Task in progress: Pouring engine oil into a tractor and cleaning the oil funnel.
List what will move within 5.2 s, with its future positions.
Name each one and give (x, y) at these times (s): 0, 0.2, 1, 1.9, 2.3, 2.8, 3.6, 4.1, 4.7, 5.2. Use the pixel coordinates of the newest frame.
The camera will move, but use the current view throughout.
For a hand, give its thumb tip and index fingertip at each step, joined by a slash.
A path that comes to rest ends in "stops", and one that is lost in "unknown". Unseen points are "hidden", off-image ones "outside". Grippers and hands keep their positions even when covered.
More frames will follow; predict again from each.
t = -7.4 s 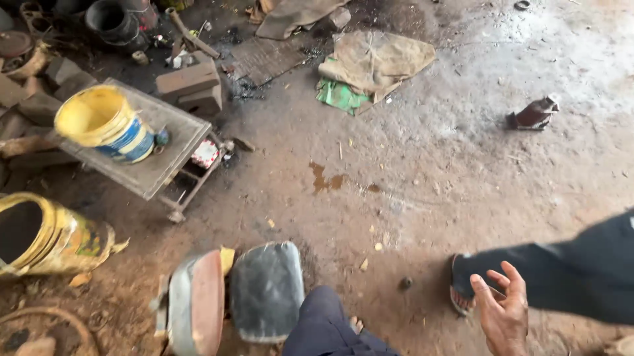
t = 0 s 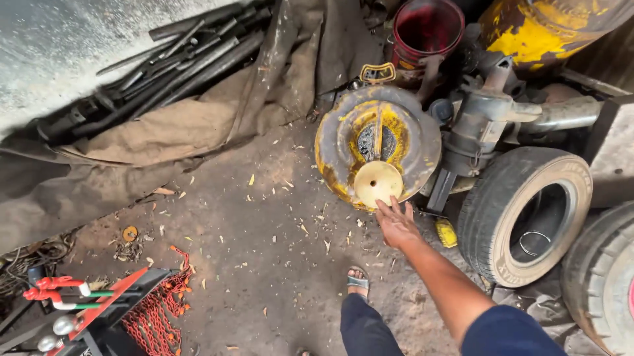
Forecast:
pale yellow plastic funnel: (378, 184) (409, 186) (368, 213) outside outside outside outside outside outside outside
right hand: (388, 236)/(380, 214) (421, 201)/(426, 193) (382, 222)/(380, 208) outside outside outside outside outside outside unknown

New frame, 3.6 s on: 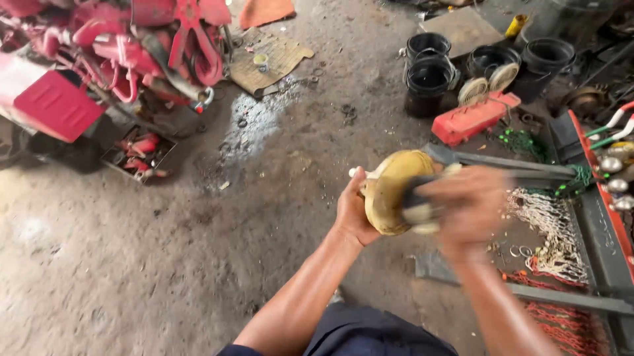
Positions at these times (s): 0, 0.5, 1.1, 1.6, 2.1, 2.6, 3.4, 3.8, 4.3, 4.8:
pale yellow plastic funnel: (394, 190) (372, 96) (361, 23) outside outside outside outside outside outside outside
dirty black and yellow rag: (422, 203) (359, 108) (445, 59) outside outside outside outside outside outside outside
left hand: (356, 167)/(388, 167) (345, 75)/(361, 82) (336, 0)/outside outside outside outside outside outside outside outside
right hand: (446, 184)/(454, 189) (362, 107)/(358, 86) (446, 53)/(445, 47) outside outside outside outside outside outside outside

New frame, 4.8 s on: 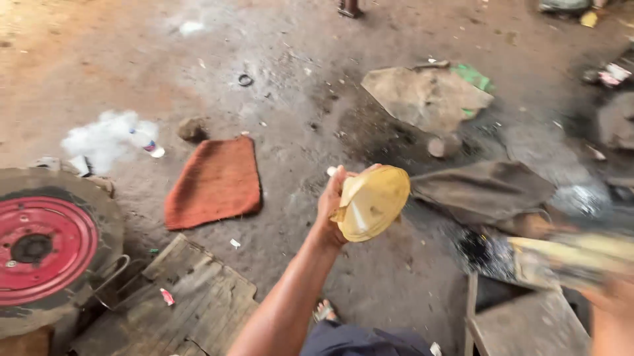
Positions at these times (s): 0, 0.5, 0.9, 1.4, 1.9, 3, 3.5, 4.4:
pale yellow plastic funnel: (371, 203) (390, 87) (398, 50) (352, 3) outside outside outside outside
dirty black and yellow rag: (560, 259) (408, 96) (396, 76) (430, 33) outside outside outside hidden
left hand: (340, 166)/(366, 173) (367, 67)/(384, 71) (377, 33)/(392, 40) outside outside outside outside outside
right hand: (507, 235)/(519, 234) (426, 113)/(427, 98) (401, 84)/(391, 76) (352, 19)/(346, 6) (413, 10)/(416, 1) outside outside outside

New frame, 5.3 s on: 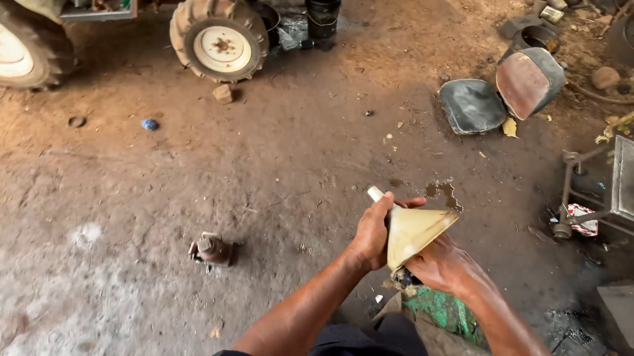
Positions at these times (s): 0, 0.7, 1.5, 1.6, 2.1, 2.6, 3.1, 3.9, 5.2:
pale yellow plastic funnel: (411, 229) (439, 118) (441, 22) outside outside outside outside outside outside
dirty black and yellow rag: (404, 278) (438, 157) (465, 43) (489, 38) (493, 7) outside outside outside outside
left hand: (387, 193)/(407, 208) (425, 94)/(440, 106) (423, 3)/(445, 6) outside outside outside outside outside outside
right hand: (403, 252)/(405, 236) (427, 133)/(424, 120) (478, 32)/(476, 28) (512, 23)/(509, 23) outside outside outside outside outside

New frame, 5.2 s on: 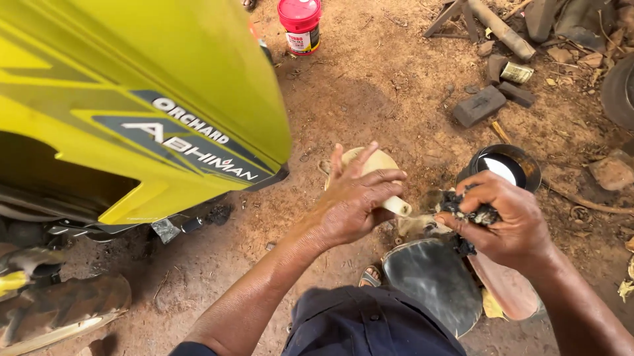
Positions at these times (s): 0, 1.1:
pale yellow plastic funnel: (369, 181) (393, 30)
dirty black and yellow rag: (458, 214) (450, 53)
left hand: (395, 226)/(404, 200) (396, 6)/(407, 8)
right hand: (442, 220)/(459, 210) (442, 37)/(452, 40)

